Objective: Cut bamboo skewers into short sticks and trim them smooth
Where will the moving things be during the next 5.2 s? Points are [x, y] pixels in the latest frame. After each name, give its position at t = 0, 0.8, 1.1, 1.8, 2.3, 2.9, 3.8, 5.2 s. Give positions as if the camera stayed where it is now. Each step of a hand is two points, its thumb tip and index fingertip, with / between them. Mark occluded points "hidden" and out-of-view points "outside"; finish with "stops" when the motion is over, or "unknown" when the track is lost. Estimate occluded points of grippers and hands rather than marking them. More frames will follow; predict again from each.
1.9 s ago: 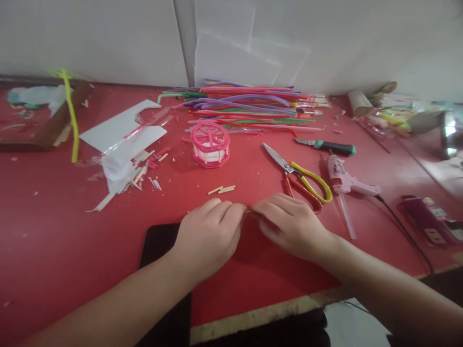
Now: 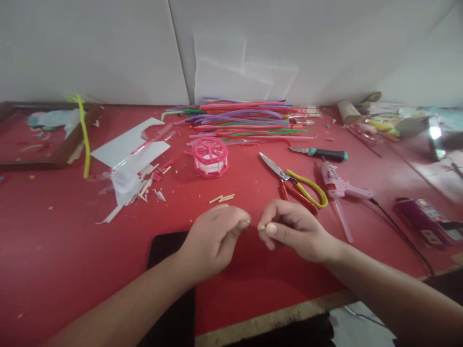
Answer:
long bamboo skewer: [261, 227] [270, 210] [277, 195] [267, 198] [268, 198] [255, 219] [250, 218] [249, 222]
short bamboo stick: [239, 217] [239, 217] [239, 217] [240, 221] [235, 205] [243, 222] hidden hidden
short bamboo stick: [245, 224] [236, 214] [232, 211] [232, 211] [232, 211] hidden hidden hidden
left hand: [240, 220]/[247, 230] [233, 209]/[236, 209] [225, 201]/[232, 197] [236, 220]/[234, 223] [229, 205]/[239, 202] [237, 224]/[245, 222] [236, 222]/[245, 214] [240, 223]/[241, 225]
right hand: [265, 224]/[266, 229] [264, 203]/[257, 198] [263, 202]/[260, 207] [267, 196]/[265, 201] [265, 201]/[265, 204] [253, 224]/[249, 222] [255, 220]/[240, 219] [256, 221]/[247, 226]

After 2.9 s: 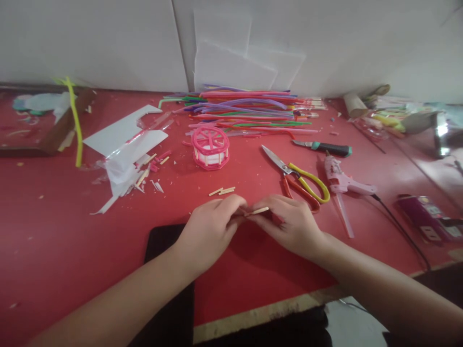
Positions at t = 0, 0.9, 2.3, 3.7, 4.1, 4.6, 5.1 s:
scissors with yellow and red handles: [289, 172] [289, 172] [289, 172] [289, 172] [289, 172] [287, 171] [310, 195]
right hand: [253, 217]/[250, 216] [256, 214]/[241, 213] [257, 214]/[247, 219] [256, 214]/[250, 216] [269, 207]/[261, 208] [303, 187]/[305, 185] [327, 203]/[335, 186]

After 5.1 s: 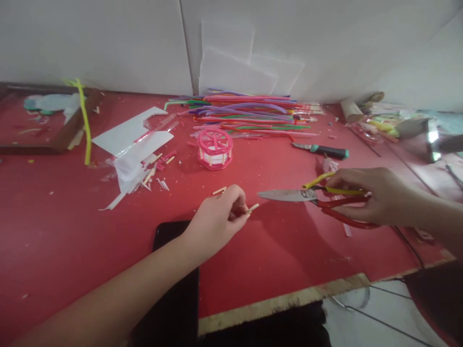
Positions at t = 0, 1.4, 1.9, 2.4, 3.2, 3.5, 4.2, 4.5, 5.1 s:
scissors with yellow and red handles: [310, 195] [299, 212] [299, 213] [297, 211] [296, 213] [308, 204] [283, 189] [277, 196] [270, 210]
long bamboo skewer: [251, 209] [250, 207] [250, 208] [249, 207] [250, 206] [264, 176] [242, 163] [235, 174] [265, 205]
left hand: [245, 215]/[241, 211] [245, 212]/[242, 212] [245, 213]/[242, 211] [246, 212]/[241, 211] [246, 214]/[243, 210] [242, 211]/[240, 203] [230, 187]/[227, 179] [229, 189]/[229, 188] [246, 214]/[252, 211]
right hand: [326, 202]/[333, 186] [319, 220]/[315, 209] [318, 220]/[315, 208] [316, 219]/[311, 206] [316, 214]/[322, 216] [314, 216]/[328, 211] [292, 202]/[306, 198] [292, 207]/[295, 200] [274, 227]/[270, 202]

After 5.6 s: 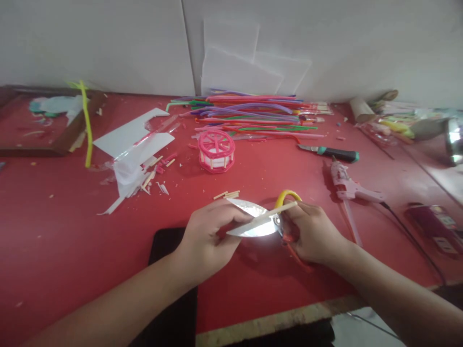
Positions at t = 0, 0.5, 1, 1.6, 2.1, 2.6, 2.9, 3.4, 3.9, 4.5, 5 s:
scissors with yellow and red handles: [276, 221] [276, 217] [276, 224] [276, 219] [276, 224] [276, 224] [275, 226] [287, 191] [284, 176] stops
long bamboo skewer: [269, 214] [269, 211] [273, 217] [274, 215] [278, 218] [280, 226] [278, 220] [207, 162] [263, 206] [258, 221] [259, 222]
left hand: [246, 223]/[254, 227] [243, 220]/[254, 222] [243, 224]/[254, 231] [241, 221]/[253, 227] [243, 221]/[256, 229] [242, 227]/[253, 238] [240, 224]/[253, 232] [212, 183]/[222, 196] [241, 213]/[241, 215] [242, 224]/[243, 229] [242, 226]/[245, 230]
right hand: [289, 231]/[290, 227] [282, 226]/[282, 216] [287, 233]/[289, 224] [283, 230]/[287, 221] [285, 235]/[289, 226] [284, 232]/[289, 224] [285, 238]/[285, 227] [275, 209]/[289, 196] [305, 196]/[295, 183] [268, 226]/[258, 226] [269, 226]/[262, 226]

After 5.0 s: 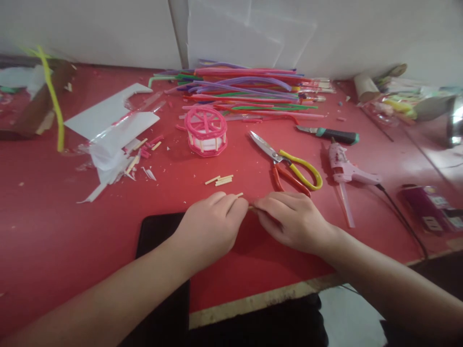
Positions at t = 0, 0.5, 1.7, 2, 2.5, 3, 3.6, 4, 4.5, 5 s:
long bamboo skewer: [252, 206] [253, 209] [251, 212] [251, 212] [254, 203] [260, 187] [271, 187] [258, 193] [258, 192] [249, 204]
left hand: [234, 211]/[238, 215] [235, 212]/[236, 223] [229, 217]/[234, 224] [231, 217]/[236, 225] [239, 203]/[245, 207] [235, 187]/[234, 174] [226, 190]/[234, 179] [232, 202]/[228, 206] [237, 194]/[245, 201] [239, 207]/[240, 213]
right hand: [261, 211]/[254, 211] [263, 210]/[256, 214] [261, 218]/[262, 227] [260, 218]/[264, 229] [260, 207]/[253, 205] [271, 196]/[259, 193] [265, 192]/[257, 183] [260, 198]/[256, 182] [263, 196]/[256, 191] [257, 206]/[247, 201]

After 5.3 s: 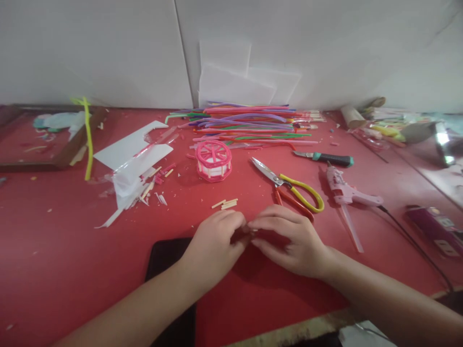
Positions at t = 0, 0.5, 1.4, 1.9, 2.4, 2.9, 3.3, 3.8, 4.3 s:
long bamboo skewer: [253, 230] [252, 230] [252, 237] [255, 245] [254, 237] [251, 239] [249, 237] [250, 235] [250, 232]
left hand: [242, 232]/[241, 240] [244, 232]/[247, 237] [240, 236]/[242, 240] [239, 242]/[244, 246] [240, 238]/[246, 240] [238, 236]/[239, 245] [237, 236]/[240, 243] [239, 237]/[241, 240] [245, 236]/[247, 237]
right hand: [259, 237]/[247, 230] [260, 232]/[252, 228] [257, 236]/[250, 239] [260, 242]/[253, 247] [259, 237]/[253, 240] [254, 239]/[250, 240] [256, 235]/[250, 238] [255, 235]/[250, 237] [301, 206]/[298, 200]

